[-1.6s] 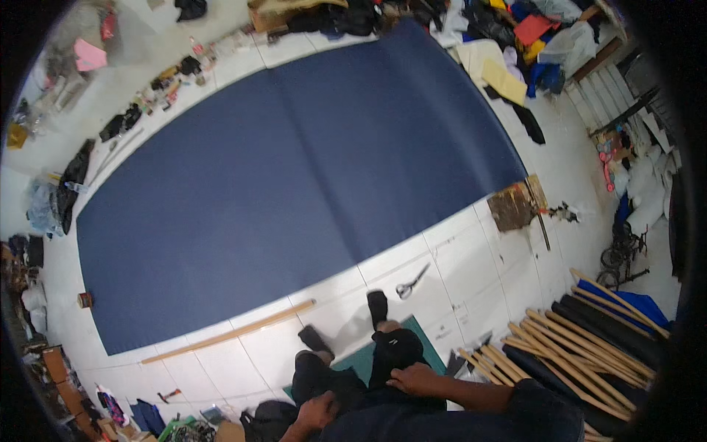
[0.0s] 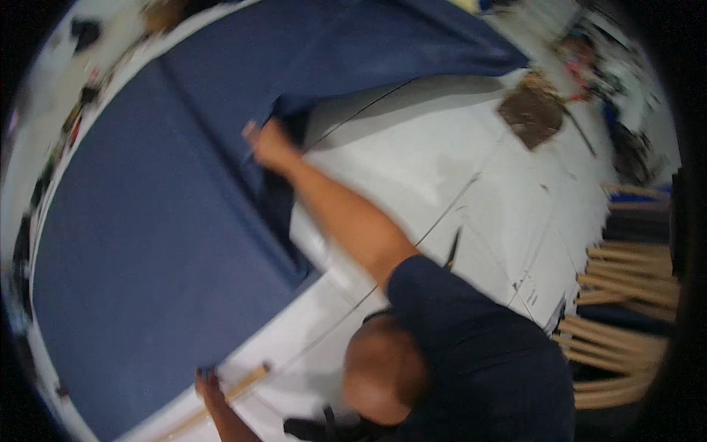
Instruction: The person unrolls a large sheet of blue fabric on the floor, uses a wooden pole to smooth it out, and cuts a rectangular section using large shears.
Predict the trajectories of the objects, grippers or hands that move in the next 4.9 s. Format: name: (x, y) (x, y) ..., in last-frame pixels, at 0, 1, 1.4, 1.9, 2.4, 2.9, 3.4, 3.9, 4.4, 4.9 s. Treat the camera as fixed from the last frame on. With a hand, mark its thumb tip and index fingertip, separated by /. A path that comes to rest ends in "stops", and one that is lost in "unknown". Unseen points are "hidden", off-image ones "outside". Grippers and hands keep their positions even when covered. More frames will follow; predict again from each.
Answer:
large blue fabric sheet: (204, 177) (223, 236) (242, 219) (220, 205) (175, 244) (159, 251) stops
long wooden pole: (215, 406) (215, 406) (215, 406) (215, 406) (215, 406) (215, 406) (211, 393) (174, 356) (153, 237) (268, 99)
left hand: (200, 367)/(198, 364) (238, 353)/(212, 342) (238, 353)/(221, 341) (242, 354)/(223, 342) (245, 345)/(226, 334) (246, 342)/(225, 330) (182, 398)/(177, 410) (164, 395)/(159, 399) (168, 370)/(155, 379) (170, 371)/(158, 379)
right hand: (247, 126)/(257, 124) (405, 180)/(413, 182) (404, 183)/(411, 187) (405, 180)/(409, 181) (351, 233)/(350, 211) (351, 224)/(350, 205) (259, 320)/(243, 301) (213, 368)/(196, 355) (194, 280)/(184, 264) (338, 197)/(340, 175)

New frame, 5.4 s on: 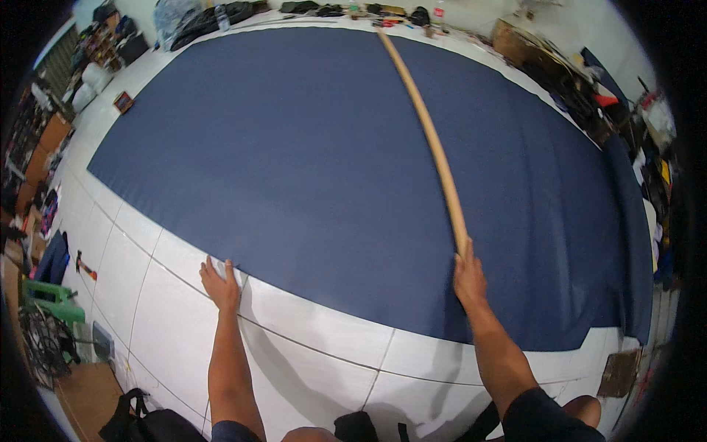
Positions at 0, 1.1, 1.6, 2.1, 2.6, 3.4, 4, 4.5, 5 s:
long wooden pole: (435, 146) (188, 138) (244, 100) (133, 194) (276, 112) (565, 220) (258, 308) (237, 336) (256, 328)
left hand: (227, 262)/(208, 258) (252, 273)/(230, 262) (259, 277)/(238, 268) (259, 280)/(236, 270) (248, 275)/(226, 264) (232, 262)/(215, 253) (296, 361)/(277, 351) (257, 330)/(228, 327) (357, 265)/(362, 241)
right hand: (460, 258)/(473, 240) (248, 180)/(251, 164) (258, 141)/(268, 126) (163, 214)/(164, 200) (317, 185)/(326, 170) (555, 315)/(563, 307) (390, 382)/(385, 363) (488, 354)/(478, 335) (526, 403)/(530, 408)

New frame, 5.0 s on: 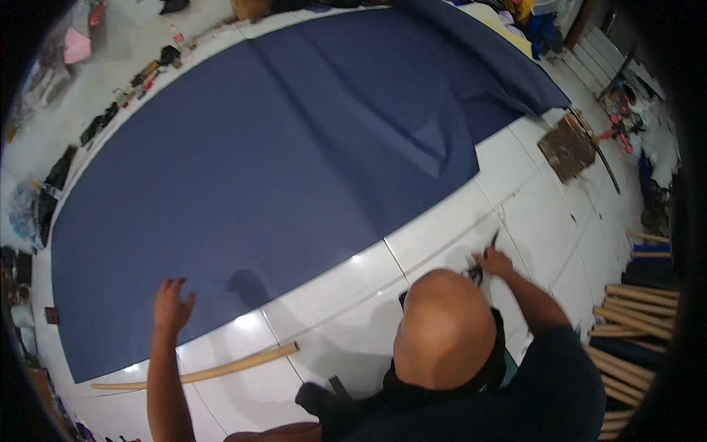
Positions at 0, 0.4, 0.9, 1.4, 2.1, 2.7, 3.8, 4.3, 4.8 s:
large blue fabric sheet: (282, 166) (282, 166) (282, 166) (282, 166) (310, 181) (310, 182) (310, 177) (300, 162) (299, 166)
large black shears: (484, 259) (480, 265) (474, 276) (413, 281) (399, 278) (407, 268) (386, 264) (371, 239) (360, 212)
left hand: (190, 297)/(182, 281) (359, 265)/(348, 237) (372, 258)/(368, 240) (372, 253)/(368, 239) (375, 248)/(374, 243) (370, 249)/(370, 242) (371, 252)/(371, 247) (373, 262)/(372, 246) (372, 269)/(371, 248)
right hand: (473, 258)/(487, 256) (462, 278)/(479, 281) (467, 298)/(465, 292) (425, 303)/(427, 308) (398, 289)/(408, 297) (408, 280)/(416, 291) (387, 277)/(396, 285) (373, 250)/(377, 264) (359, 227)/(371, 240)

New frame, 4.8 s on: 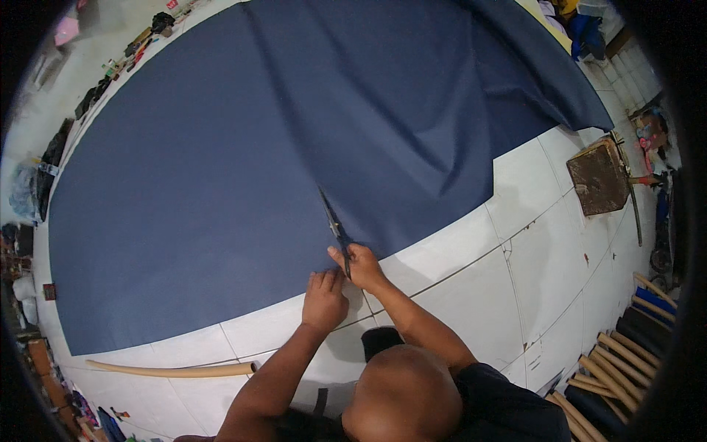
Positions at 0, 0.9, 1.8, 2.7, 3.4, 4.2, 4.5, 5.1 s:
large blue fabric sheet: (287, 149) (286, 126) (285, 119) (270, 62) (263, 54) (250, 43) (246, 30) (232, 23)
large black shears: (336, 229) (283, 79) (266, 52) outside outside outside outside outside
left hand: (341, 298)/(342, 274) (346, 307)/(343, 278) (277, 152)/(262, 140) (284, 157)/(265, 146) (283, 159)/(266, 151) (246, 62)/(233, 57) (247, 64)/(234, 60) (250, 71)/(237, 67)
right hand: (330, 250)/(345, 264) (286, 147)/(300, 170) (268, 107)/(281, 126) (260, 79)/(272, 89) (250, 57)/(260, 72) (247, 44)/(257, 55) (244, 33)/(253, 40) (235, 13)/(243, 19)

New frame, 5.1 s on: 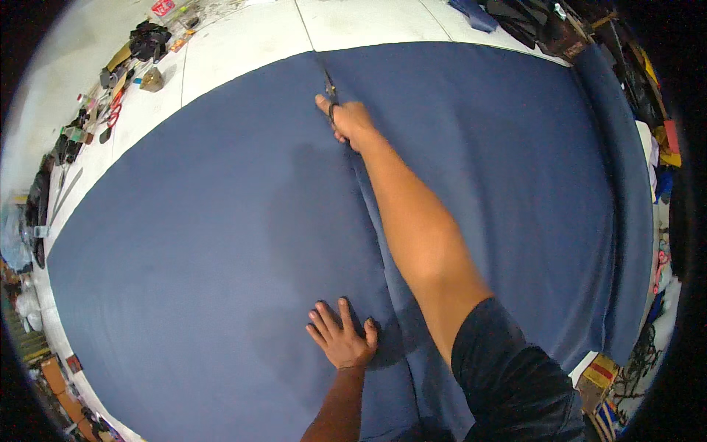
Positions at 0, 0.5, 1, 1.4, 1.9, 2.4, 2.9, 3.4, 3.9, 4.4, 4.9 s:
large blue fabric sheet: (342, 238) (343, 248) (343, 248) (343, 248) (343, 248) (343, 248) (515, 383) (619, 320) hidden hidden hidden
large black shears: (331, 93) (471, 299) (472, 375) (502, 427) outside outside stops
left hand: (366, 321)/(340, 300) (377, 317)/(349, 295) (351, 307)/(320, 287) outside outside outside outside outside (599, 399)/(582, 395) unknown
right hand: (316, 98)/(334, 123) (443, 317)/(461, 301) (454, 378)/(478, 368) (474, 411)/(488, 398) outside outside outside/(444, 440) (576, 417)/(564, 414) unknown

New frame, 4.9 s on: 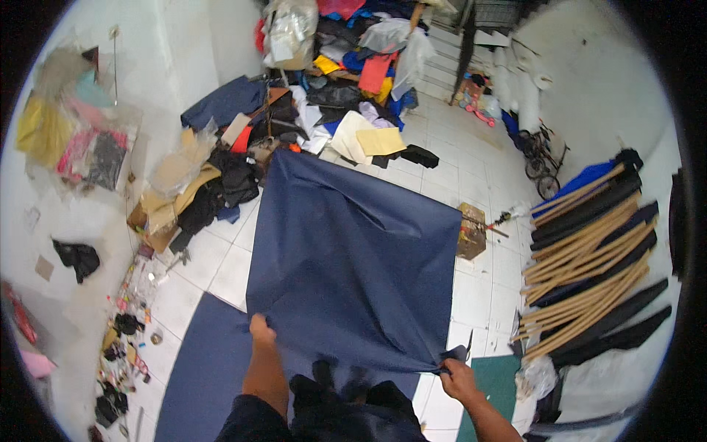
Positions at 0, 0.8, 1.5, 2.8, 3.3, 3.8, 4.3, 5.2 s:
large blue fabric sheet: (353, 265) (300, 430) outside hidden hidden hidden hidden hidden
left hand: (270, 318)/(265, 313) (182, 429)/(189, 422) outside unknown
right hand: (441, 372)/(441, 366) outside outside unknown

